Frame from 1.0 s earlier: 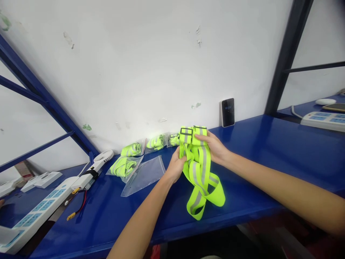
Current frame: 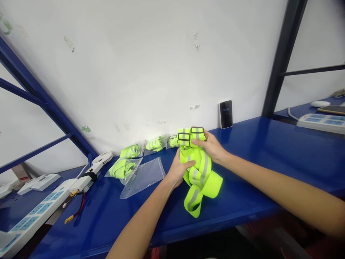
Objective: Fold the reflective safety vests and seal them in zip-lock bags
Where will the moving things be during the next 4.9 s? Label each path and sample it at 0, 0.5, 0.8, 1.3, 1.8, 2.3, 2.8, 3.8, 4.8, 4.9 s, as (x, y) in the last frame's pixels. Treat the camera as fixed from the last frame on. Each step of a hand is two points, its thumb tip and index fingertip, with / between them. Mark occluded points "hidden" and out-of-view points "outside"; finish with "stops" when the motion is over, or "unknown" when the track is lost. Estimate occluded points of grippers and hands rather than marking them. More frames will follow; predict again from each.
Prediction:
neon yellow reflective safety vest: (197, 167) (197, 164) (196, 165) (190, 168) (186, 169) (188, 160) (185, 158) (191, 156) (202, 141) (201, 140)
left hand: (198, 161)/(188, 146) (199, 160)/(194, 150) (200, 159)/(195, 150) (198, 158)/(192, 157) (194, 159)/(191, 156) (187, 152)/(187, 146) (179, 147)/(179, 141) unknown
right hand: (192, 141)/(192, 129) (191, 141)/(193, 131) (191, 144)/(192, 131) (192, 149)/(186, 139) (193, 156)/(185, 152) (187, 153)/(186, 136) (188, 153)/(186, 135) (190, 153)/(186, 143) (203, 132)/(205, 128) (203, 133)/(205, 129)

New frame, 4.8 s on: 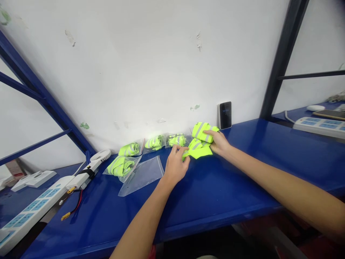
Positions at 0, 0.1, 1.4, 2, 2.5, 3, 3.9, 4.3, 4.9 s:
left hand: (186, 156)/(190, 149) (184, 155)/(188, 148) (196, 160)/(198, 151) (194, 162)/(195, 156) (195, 153)/(193, 152) (181, 146)/(175, 141) (195, 165)/(201, 156) (196, 162)/(192, 168) (178, 154)/(182, 149)

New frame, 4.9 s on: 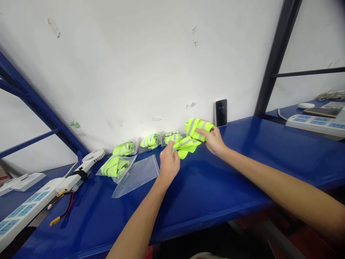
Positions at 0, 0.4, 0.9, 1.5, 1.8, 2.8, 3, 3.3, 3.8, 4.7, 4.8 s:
neon yellow reflective safety vest: (193, 137) (186, 150) (182, 154) (186, 157) (186, 155) (181, 159) (182, 153) (182, 151) (181, 154) (177, 164) (177, 162)
left hand: (174, 153)/(178, 148) (182, 156)/(176, 143) (176, 144)/(170, 132) (182, 153)/(183, 141) (181, 157)/(181, 140) (175, 150)/(181, 145) (175, 147)/(178, 145) (175, 148)/(174, 154) (176, 150)/(176, 149) (176, 148)/(168, 139) (176, 150)/(169, 140)
right hand: (197, 130)/(197, 121) (192, 148)/(182, 138) (188, 155)/(178, 153) (186, 158)/(178, 151) (186, 156)/(177, 148) (178, 159)/(175, 147) (180, 157)/(176, 142) (185, 157)/(178, 139) (184, 158)/(176, 149) (179, 167)/(180, 157) (179, 168)/(181, 159)

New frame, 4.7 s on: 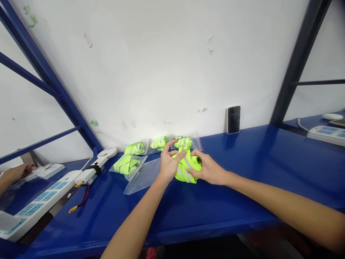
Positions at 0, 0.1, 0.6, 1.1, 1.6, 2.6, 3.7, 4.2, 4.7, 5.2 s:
neon yellow reflective safety vest: (188, 167) (188, 165) (186, 159) (188, 160) (190, 161) (192, 154) (195, 151) (195, 152) (191, 157) (191, 158)
clear zip-lock bag: (144, 176) (144, 176) (144, 176) (144, 176) (144, 176) (155, 171) (170, 164) (169, 162) (167, 166) (168, 167)
left hand: (187, 151)/(179, 142) (188, 153)/(180, 142) (189, 164)/(185, 150) (188, 160)/(189, 151) (185, 161)/(190, 149) (171, 182)/(171, 155) (187, 175)/(179, 146) (187, 170)/(179, 144) (188, 174)/(184, 148) (188, 171)/(189, 151)
right hand: (189, 170)/(191, 161) (189, 171)/(192, 163) (191, 172)/(185, 158) (188, 168)/(186, 145) (189, 166)/(191, 152) (194, 153)/(196, 146) (197, 148)/(198, 143) (197, 148)/(197, 143) (192, 154)/(194, 146) (191, 155)/(193, 149)

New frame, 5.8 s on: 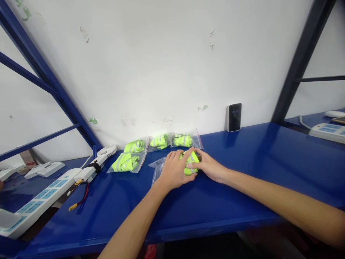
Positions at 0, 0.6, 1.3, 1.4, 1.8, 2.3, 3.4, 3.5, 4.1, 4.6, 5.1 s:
neon yellow reflective safety vest: (188, 163) (168, 168) (185, 165) (184, 163) (191, 178) (198, 190) (203, 189) (203, 189) (203, 190) (201, 190) (199, 192)
clear zip-lock bag: (171, 168) (175, 170) (185, 162) (184, 162) (193, 177) (200, 189) (205, 190) (205, 190) (205, 190) (203, 191) (201, 193)
left hand: (195, 175)/(193, 149) (200, 176)/(208, 156) (175, 142)/(165, 132) (173, 143)/(169, 136) (183, 153)/(184, 163) (185, 163)/(185, 165) (190, 160)/(191, 162) (189, 159)/(191, 161) (189, 159)/(189, 162) (191, 160)/(191, 162) (187, 161)/(185, 164)
right hand: (188, 165)/(187, 153) (187, 167)/(186, 166) (192, 150)/(188, 142) (193, 146)/(187, 146) (191, 150)/(188, 155) (199, 169)/(196, 167) (194, 162)/(194, 164) (195, 161)/(194, 164) (194, 161)/(195, 164) (193, 161)/(193, 164) (191, 162)/(196, 166)

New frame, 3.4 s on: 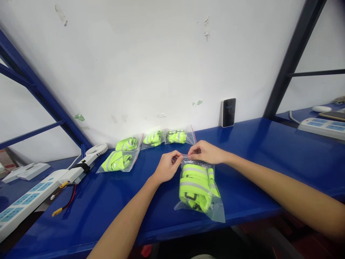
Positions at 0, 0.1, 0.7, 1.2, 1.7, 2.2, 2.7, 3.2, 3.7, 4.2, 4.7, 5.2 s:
neon yellow reflective safety vest: (197, 186) (197, 187) (197, 187) (196, 187) (194, 190) (177, 178) (174, 185) (175, 191) (176, 199) (176, 198) (176, 197) (179, 200)
clear zip-lock bag: (199, 187) (199, 187) (199, 188) (197, 188) (195, 191) (177, 178) (174, 183) (178, 191) (178, 198) (178, 197) (178, 197) (181, 199)
left hand: (184, 157)/(185, 159) (183, 156)/(185, 158) (183, 156)/(183, 159) (185, 157)/(185, 159) (180, 158)/(179, 162) (167, 151)/(166, 153) (174, 159)/(175, 160) (174, 166)/(176, 165) (180, 165)/(179, 170) (177, 163)/(178, 167) (179, 164)/(179, 166) (179, 166)/(179, 169)
right hand: (189, 158)/(189, 161) (189, 158)/(189, 161) (188, 158)/(189, 161) (187, 158)/(187, 161) (185, 159)/(190, 163) (187, 154)/(188, 155) (184, 157)/(185, 160) (183, 160)/(185, 163) (180, 164)/(183, 167) (181, 163)/(181, 167) (182, 163)/(183, 167) (185, 165)/(189, 169)

